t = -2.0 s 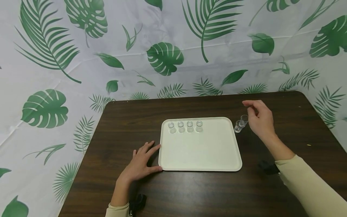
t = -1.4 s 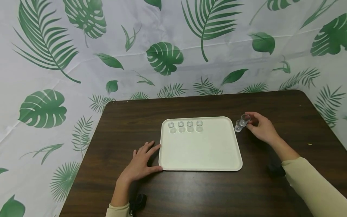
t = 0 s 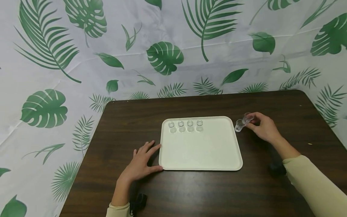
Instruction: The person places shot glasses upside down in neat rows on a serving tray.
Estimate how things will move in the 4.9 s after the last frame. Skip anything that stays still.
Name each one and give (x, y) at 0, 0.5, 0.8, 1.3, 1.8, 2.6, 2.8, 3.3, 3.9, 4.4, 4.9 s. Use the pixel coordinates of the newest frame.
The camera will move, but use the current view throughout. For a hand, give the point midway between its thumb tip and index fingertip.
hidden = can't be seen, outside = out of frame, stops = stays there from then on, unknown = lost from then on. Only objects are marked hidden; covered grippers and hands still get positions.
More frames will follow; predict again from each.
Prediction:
clear shot glass: (247, 119) (250, 116) (251, 112) (242, 108) (228, 114) (213, 124) (212, 125) stops
right hand: (248, 121) (251, 118) (252, 114) (245, 109) (231, 115) (215, 123) (213, 123) (209, 123) (209, 123) (215, 121) (235, 118)

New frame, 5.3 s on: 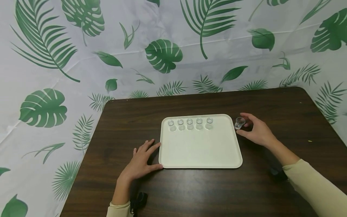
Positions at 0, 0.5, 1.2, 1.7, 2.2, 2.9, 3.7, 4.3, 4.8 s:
clear shot glass: (239, 123) (239, 123) (239, 123) (240, 123) (244, 120) (232, 120) (221, 123) (219, 122) hidden
right hand: (240, 122) (239, 124) (240, 125) (242, 125) (248, 122) (236, 119) (222, 119) (220, 121) unknown

